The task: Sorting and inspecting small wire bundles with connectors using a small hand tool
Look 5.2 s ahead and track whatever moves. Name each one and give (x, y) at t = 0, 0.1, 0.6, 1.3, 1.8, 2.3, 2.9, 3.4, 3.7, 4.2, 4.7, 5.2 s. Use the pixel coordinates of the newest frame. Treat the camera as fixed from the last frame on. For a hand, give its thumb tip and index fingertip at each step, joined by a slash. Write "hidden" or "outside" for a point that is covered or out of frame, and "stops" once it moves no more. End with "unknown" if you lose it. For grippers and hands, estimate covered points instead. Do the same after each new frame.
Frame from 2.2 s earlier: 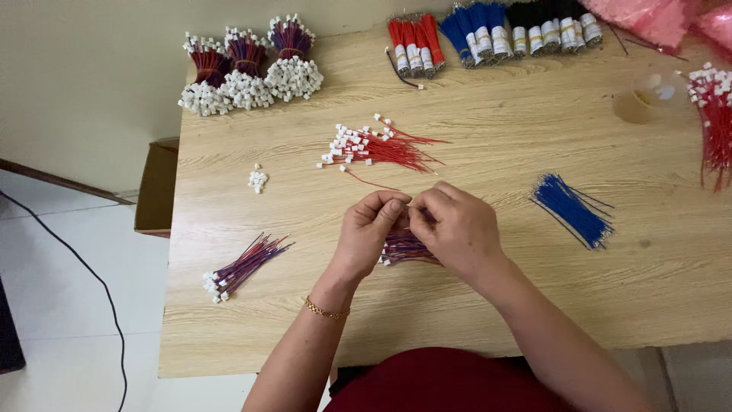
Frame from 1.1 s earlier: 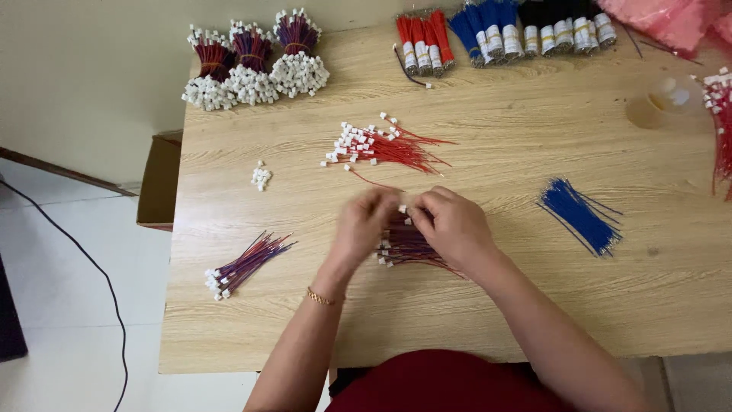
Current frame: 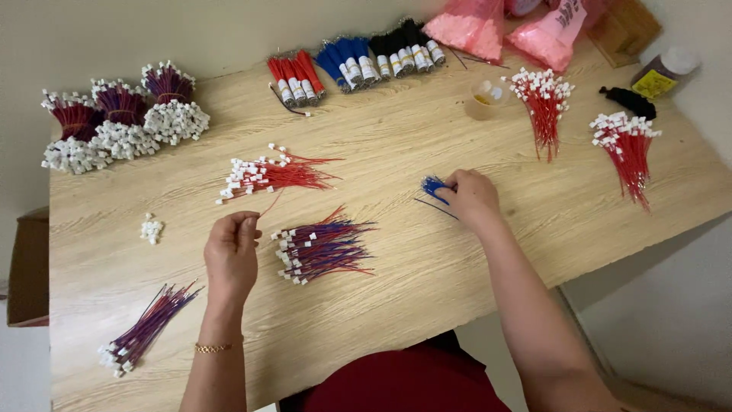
small bunch of blue wires: (440, 187) (446, 183) (452, 174) (461, 154) (334, 206) (330, 209) (319, 212) (319, 217) (314, 218) (314, 212) (322, 211) (325, 209)
red wire with white connector: (269, 208) (275, 208) (291, 209) (295, 208) (317, 214) (310, 222) (301, 223) (302, 226) (304, 227) (297, 222) (303, 223) (305, 224)
left hand: (247, 221)/(253, 216) (253, 223)/(261, 218) (277, 225)/(276, 218) (273, 219)/(277, 213) (319, 219)/(316, 212) (306, 223)/(310, 221) (297, 227)/(302, 216) stops
right hand: (438, 193)/(448, 187) (442, 187)/(452, 184) (444, 178)/(450, 170) (456, 156)/(457, 157) (336, 210)/(336, 219) (316, 218)/(318, 218) (306, 217)/(311, 214) (312, 225)/(318, 222) (309, 225)/(315, 222) (297, 223)/(303, 217) (309, 222)/(312, 222) (307, 225)/(309, 219)

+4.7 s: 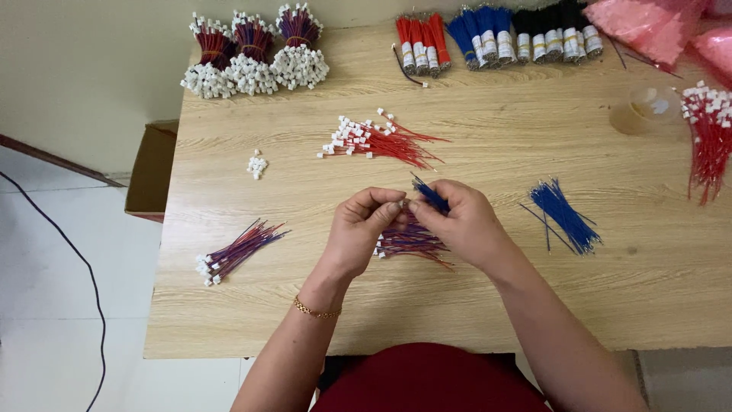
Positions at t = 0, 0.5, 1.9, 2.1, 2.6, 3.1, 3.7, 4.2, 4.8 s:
small bunch of blue wires: (432, 197) (437, 196) (433, 169) (435, 171) (430, 189) (444, 194) (430, 200) (428, 200) (416, 200)
red wire with white connector: hidden hidden (388, 155) (390, 154) (417, 194) (413, 195) (408, 199) (410, 200) (402, 201)
left hand: (395, 205)/(400, 197) (398, 205)/(403, 196) (374, 159)/(372, 156) (374, 158)/(372, 151) (414, 200)/(411, 188) (397, 196)/(402, 186) (394, 200)/(398, 187) (396, 202)/(400, 193) (394, 204)/(396, 198)
right hand: (416, 205)/(418, 205) (413, 207)/(417, 202) (429, 173)/(426, 177) (428, 176)/(425, 181) (422, 193)/(420, 194) (425, 198)/(428, 194) (422, 205)/(421, 199) (418, 207)/(423, 203) (408, 203)/(408, 198)

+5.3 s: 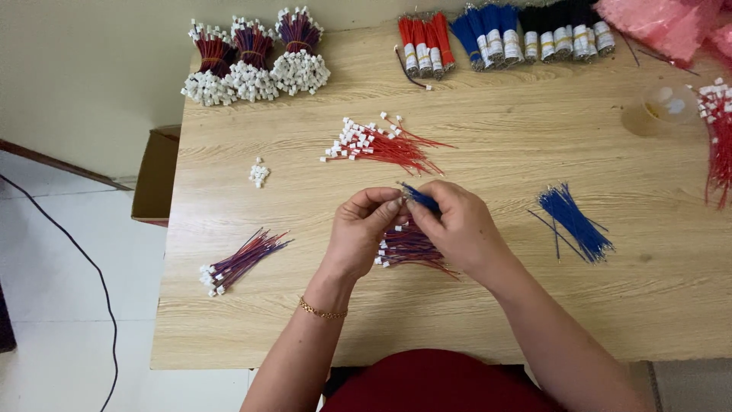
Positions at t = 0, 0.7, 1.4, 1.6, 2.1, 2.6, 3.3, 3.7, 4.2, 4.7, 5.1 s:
small bunch of blue wires: (422, 199) (508, 155) (457, 160) (454, 163) (434, 191) (438, 201) (435, 209) (435, 209) (426, 211) (508, 174) (483, 174)
red wire with white connector: (406, 203) (422, 208) hidden hidden hidden hidden hidden hidden hidden hidden hidden
red wire with white connector: hidden hidden hidden (408, 109) (415, 185) (415, 196) (442, 196) (410, 204) (409, 205) (457, 196) (457, 196)
left hand: (396, 203)/(396, 194) (393, 213)/(399, 204) (403, 116)/(399, 115) (409, 112)/(407, 102) (411, 188)/(408, 180) (407, 201)/(407, 194) (389, 200)/(396, 191) (392, 203)/(400, 195) (396, 205)/(402, 199) (378, 169)/(380, 166) (382, 122)/(380, 116)
right hand: (409, 206)/(412, 199) (492, 155)/(481, 159) (450, 163)/(444, 172) (443, 163)/(440, 170) (421, 190)/(417, 194) (417, 201)/(420, 206) (411, 211)/(421, 207) (416, 213)/(423, 206) (410, 212)/(413, 207) (503, 158)/(487, 162) (476, 163)/(468, 168)

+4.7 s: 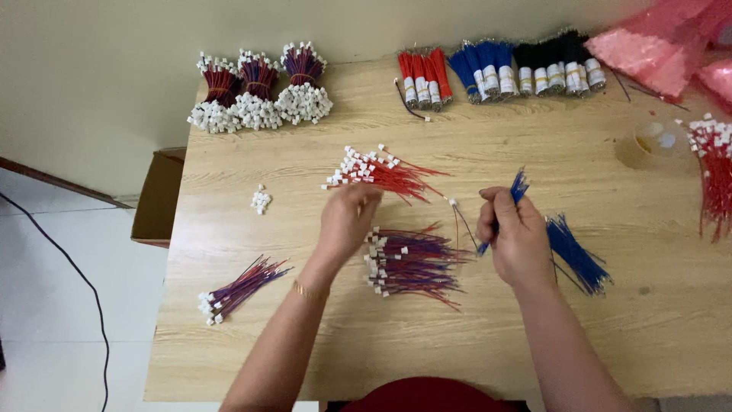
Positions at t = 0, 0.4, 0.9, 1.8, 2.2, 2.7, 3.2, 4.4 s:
small bunch of blue wires: (507, 206) (482, 205) (477, 213) (428, 246) (433, 248) (432, 251) (435, 249) (495, 195)
red wire with white connector: hidden (408, 164) (397, 126) (404, 244) (412, 249) (406, 246) (408, 247) hidden
left hand: (379, 197)/(381, 194) (383, 149)/(381, 143) (381, 150)/(374, 142) (398, 253)/(397, 237) (405, 248)/(411, 241) (390, 241)/(396, 233) (393, 244)/(398, 236) (394, 154)/(395, 148)
right hand: (501, 191)/(486, 194) (475, 194)/(467, 199) (456, 223)/(479, 211) (423, 253)/(420, 254) (419, 258)/(418, 247) (417, 253)/(418, 246) (418, 249)/(423, 247) (491, 198)/(482, 210)

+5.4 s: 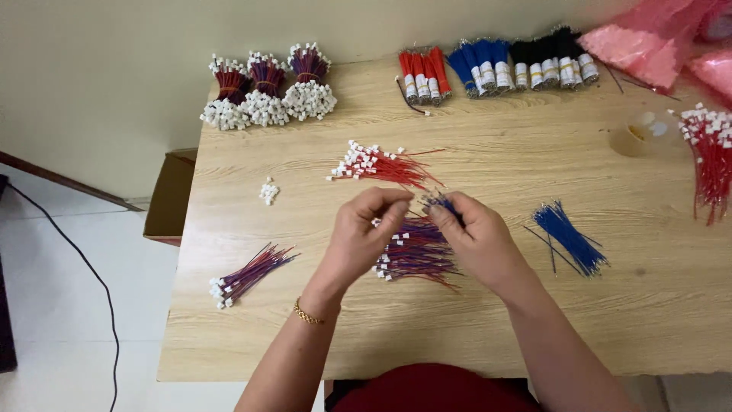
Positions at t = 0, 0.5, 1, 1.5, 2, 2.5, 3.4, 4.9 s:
small bunch of blue wires: (447, 208) (453, 219) (452, 217) (448, 223) (434, 221) (451, 192) (470, 176) (456, 214)
red wire with white connector: hidden hidden hidden hidden hidden hidden (421, 149) (425, 214)
left hand: (405, 204)/(413, 196) (408, 217)/(415, 211) (401, 214)/(408, 206) (402, 214)/(412, 206) (406, 218)/(412, 211) (395, 209)/(399, 203) (402, 144)/(404, 139) (409, 210)/(417, 200)
right hand: (434, 208)/(432, 217) (430, 222)/(432, 217) (430, 219)/(432, 221) (426, 221)/(429, 224) (420, 220)/(423, 222) (440, 192)/(434, 199) (461, 175)/(455, 187) (430, 220)/(437, 217)

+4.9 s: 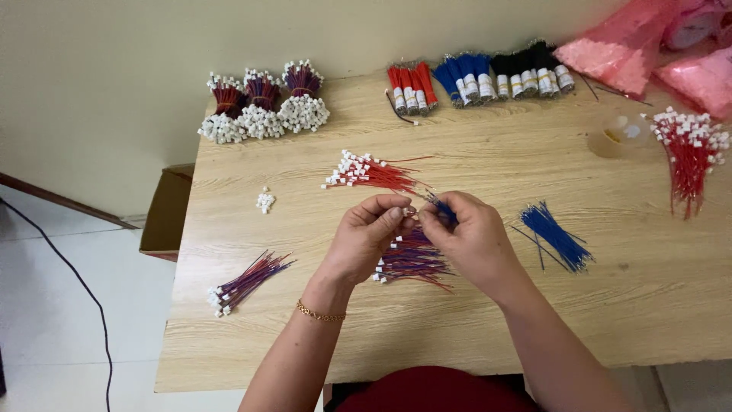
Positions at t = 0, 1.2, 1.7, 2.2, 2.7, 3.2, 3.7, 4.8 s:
small bunch of blue wires: (444, 211) (471, 161) (442, 170) (434, 192) (445, 205) (436, 211) stops
red wire with white connector: hidden (407, 156) (401, 164) (415, 188) (444, 200) (414, 212) stops
left hand: (400, 210)/(407, 200) (377, 163)/(378, 161) (378, 156)/(377, 154) (406, 192)/(410, 184) (409, 209)/(415, 208) (397, 208)/(407, 205) (398, 208)/(411, 208) (406, 210)/(415, 207)
right hand: (419, 217)/(426, 215) (465, 159)/(453, 171) (432, 166)/(432, 181) (421, 188)/(421, 192) (422, 210)/(425, 205) (420, 211)/(425, 212) (422, 217)/(427, 213) (418, 217)/(422, 215)

